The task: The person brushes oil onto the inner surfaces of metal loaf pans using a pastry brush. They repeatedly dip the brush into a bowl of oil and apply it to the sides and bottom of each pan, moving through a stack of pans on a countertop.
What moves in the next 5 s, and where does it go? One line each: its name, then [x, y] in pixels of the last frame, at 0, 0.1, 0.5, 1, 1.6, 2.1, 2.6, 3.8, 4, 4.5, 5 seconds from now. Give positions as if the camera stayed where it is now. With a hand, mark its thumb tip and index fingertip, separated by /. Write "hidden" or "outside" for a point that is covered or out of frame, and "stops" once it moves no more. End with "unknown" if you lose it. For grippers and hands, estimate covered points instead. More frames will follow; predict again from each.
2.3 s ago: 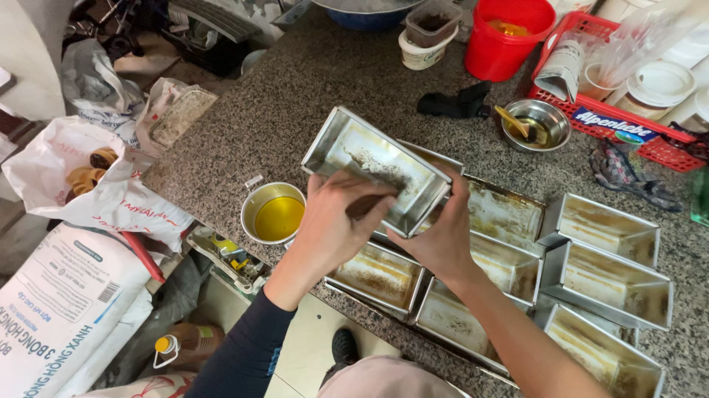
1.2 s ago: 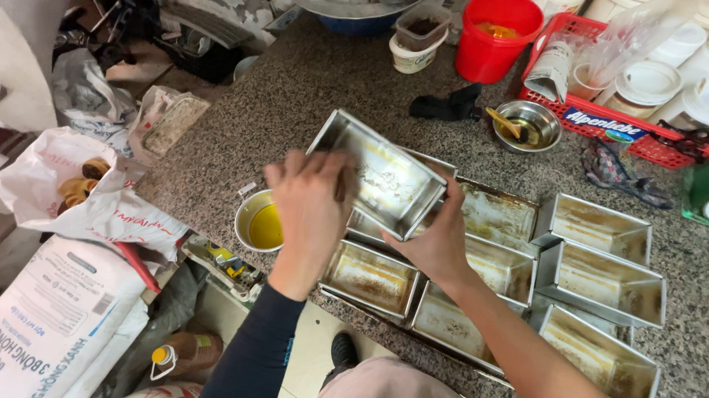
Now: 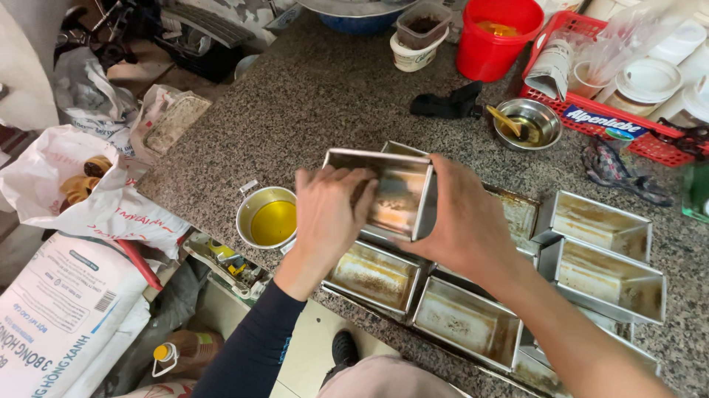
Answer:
metal loaf pan: [379, 196] [384, 197] [391, 200] [380, 211] [372, 205] [379, 199] [373, 196] [400, 159] [421, 138] [488, 128] [481, 124]
wooden-handled pastry brush: [360, 191] [348, 185] [350, 200] [362, 213] [346, 192] [351, 197] [356, 205] [370, 187] [463, 213] [506, 257] [516, 221]
left hand: [371, 182]/[368, 178] [360, 178]/[355, 172] [359, 196]/[358, 193] [356, 214]/[368, 203] [358, 183]/[355, 181] [362, 191]/[363, 190] [356, 205]/[352, 211] [383, 192]/[384, 173] [468, 237]/[478, 204] [496, 272]/[519, 241] [503, 249]/[532, 210]
right hand: [399, 241]/[436, 155] [404, 242]/[440, 155] [412, 246]/[442, 154] [402, 251]/[422, 161] [401, 257]/[425, 166] [405, 249]/[426, 159] [400, 239]/[414, 161] [407, 216]/[470, 154] [415, 197]/[498, 185] [455, 194]/[532, 179] [455, 206]/[526, 183]

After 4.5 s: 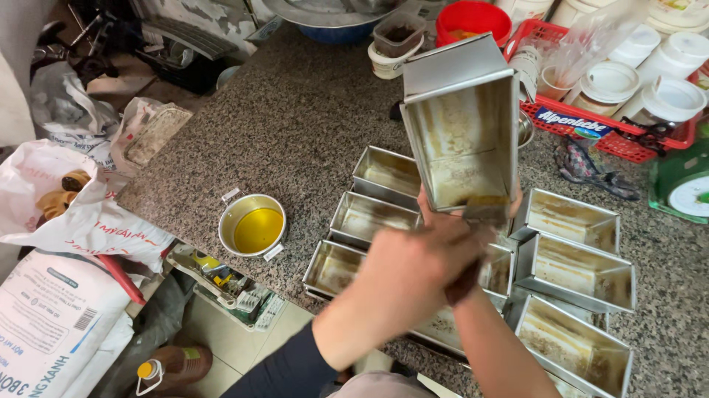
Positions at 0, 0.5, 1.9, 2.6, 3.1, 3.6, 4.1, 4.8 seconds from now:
metal loaf pan: [460, 127] [453, 123] [501, 138] [401, 147] [335, 175] [335, 176] [329, 183] [333, 168]
wooden-handled pastry brush: [474, 245] [484, 212] [537, 269] [248, 198] [235, 221] [223, 209] [223, 223] [364, 217]
left hand: [466, 260]/[486, 229] [473, 239]/[498, 200] [510, 279]/[540, 256] [262, 196]/[262, 181] [245, 218]/[242, 221] [233, 204]/[231, 210] [238, 221]/[238, 210] [362, 224]/[380, 200]
right hand: [431, 191]/[503, 174] [431, 201]/[498, 178] [467, 206]/[579, 191] [400, 199]/[461, 161] [348, 217]/[387, 162] [344, 215]/[386, 167] [351, 224]/[372, 161] [378, 209]/[387, 161]

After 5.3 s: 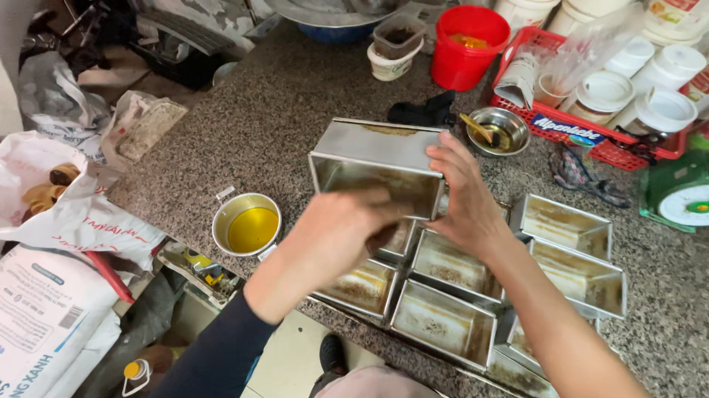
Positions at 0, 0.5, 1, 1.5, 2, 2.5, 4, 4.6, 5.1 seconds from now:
metal loaf pan: [379, 168] [378, 170] [380, 167] [396, 161] [374, 160] [374, 155] [397, 147] [394, 149] [387, 145]
wooden-handled pastry brush: [383, 227] [373, 233] [342, 216] [361, 225] [401, 220] [396, 220] [376, 223] [345, 187] [354, 207]
left hand: [386, 236]/[406, 215] [373, 244]/[389, 225] [341, 215]/[355, 190] [341, 231]/[353, 211] [383, 236]/[408, 212] [380, 235]/[403, 209] [374, 238]/[395, 211] [337, 192]/[352, 168] [345, 215]/[365, 192]
right hand: [411, 211]/[431, 163] [415, 216]/[435, 163] [416, 212]/[443, 164] [428, 205]/[449, 162] [403, 211]/[435, 162] [399, 202]/[429, 162] [419, 196]/[446, 158] [421, 193]/[450, 156] [415, 185]/[440, 147]

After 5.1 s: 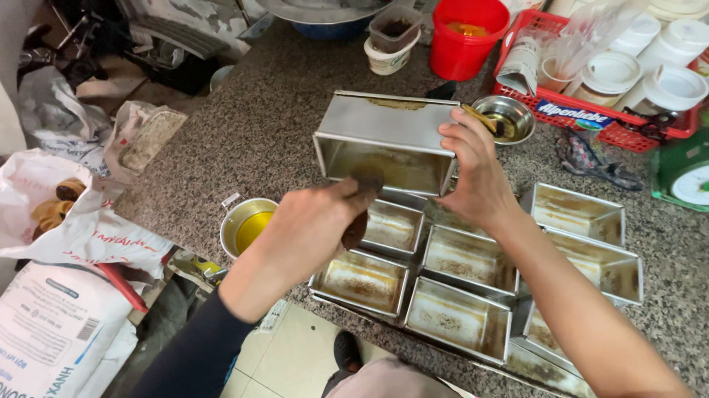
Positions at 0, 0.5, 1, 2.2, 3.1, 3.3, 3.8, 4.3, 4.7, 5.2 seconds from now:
metal loaf pan: [388, 144] [371, 150] [369, 151] [345, 183] [346, 183] [344, 192] [348, 197] [345, 203] [322, 241] [347, 261]
wooden-handled pastry brush: [359, 212] [378, 198] [392, 244] [249, 221] [234, 235] [235, 227] [245, 223] [231, 237] [309, 233] [349, 212]
left hand: [350, 221]/[369, 195] [371, 207]/[387, 184] [382, 252]/[411, 225] [257, 219]/[253, 222] [241, 230]/[241, 226] [242, 221]/[242, 225] [254, 218]/[246, 226] [236, 235]/[237, 225] [325, 244]/[331, 229] [371, 222]/[369, 218]
right hand: [419, 182]/[444, 143] [404, 195]/[430, 149] [407, 196]/[425, 153] [361, 217]/[394, 163] [358, 215]/[399, 169] [355, 221]/[390, 176] [360, 225]/[392, 179] [362, 228]/[397, 170] [361, 268]/[360, 189] [397, 270]/[380, 199]

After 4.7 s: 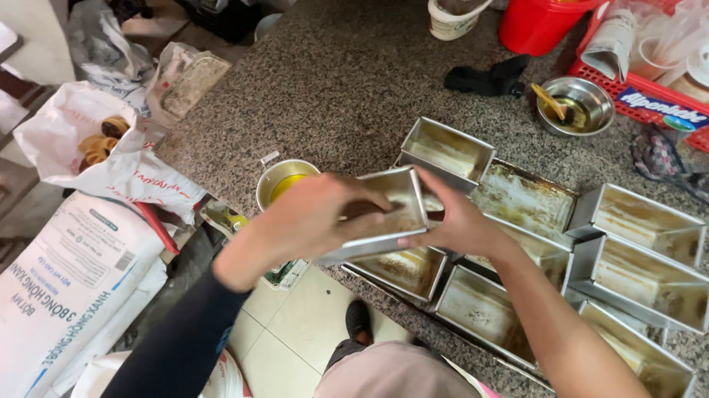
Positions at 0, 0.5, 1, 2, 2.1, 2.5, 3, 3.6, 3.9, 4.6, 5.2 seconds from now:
metal loaf pan: [366, 216] [391, 241] [408, 244] [419, 251] [416, 253] [431, 246] [441, 248] [461, 242] stops
wooden-handled pastry brush: [361, 209] [408, 193] [425, 228] [433, 235] [431, 218] [422, 204] [444, 247] [441, 253] [438, 254] [428, 265] [439, 263]
left hand: [378, 224]/[384, 208] [431, 208]/[428, 202] [443, 232]/[442, 230] [450, 240]/[449, 238] [457, 235]/[454, 232] [452, 220]/[452, 213] [465, 257]/[467, 246] [462, 255]/[460, 247] [455, 257]/[453, 254] [436, 269]/[424, 265] [438, 262]/[442, 262]
right hand: [404, 249]/[412, 166] [444, 259]/[434, 180] [457, 265]/[450, 182] [472, 271]/[461, 192] [471, 274]/[458, 194] [485, 270]/[475, 188] [492, 271]/[484, 185] [511, 269]/[500, 181] [520, 267]/[508, 180] [517, 267]/[496, 172] [508, 271]/[486, 170]

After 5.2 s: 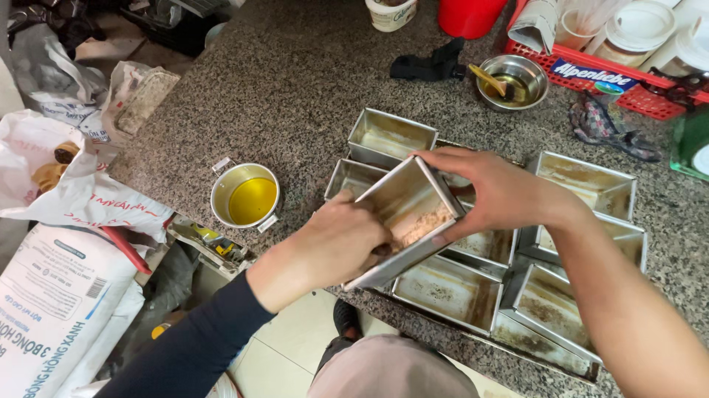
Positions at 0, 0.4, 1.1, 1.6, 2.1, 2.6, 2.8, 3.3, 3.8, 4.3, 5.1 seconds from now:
metal loaf pan: [399, 222] [402, 222] [389, 244] [391, 238] [385, 233] [381, 226] [387, 223] [383, 215] [385, 232] [417, 234] [470, 243]
wooden-handled pastry brush: [380, 249] [355, 224] [360, 162] [348, 193] [357, 189] [367, 201] [360, 209] [369, 212] [401, 209] [407, 197] [465, 255]
left hand: [378, 247]/[383, 248] [367, 235]/[366, 236] [377, 184]/[382, 182] [362, 210]/[354, 206] [384, 199]/[382, 199] [379, 216]/[373, 211] [382, 219]/[385, 212] [375, 223]/[372, 217] [420, 225]/[421, 213] [435, 214]/[432, 205] [484, 256]/[480, 246]
right hand: [442, 247]/[412, 154] [447, 245]/[419, 156] [446, 254]/[399, 166] [446, 253]/[404, 166] [439, 245]/[406, 160] [431, 246]/[410, 161] [437, 247]/[420, 159] [436, 245]/[425, 158] [441, 253]/[427, 170] [469, 258]/[457, 178] [527, 267]/[510, 181]

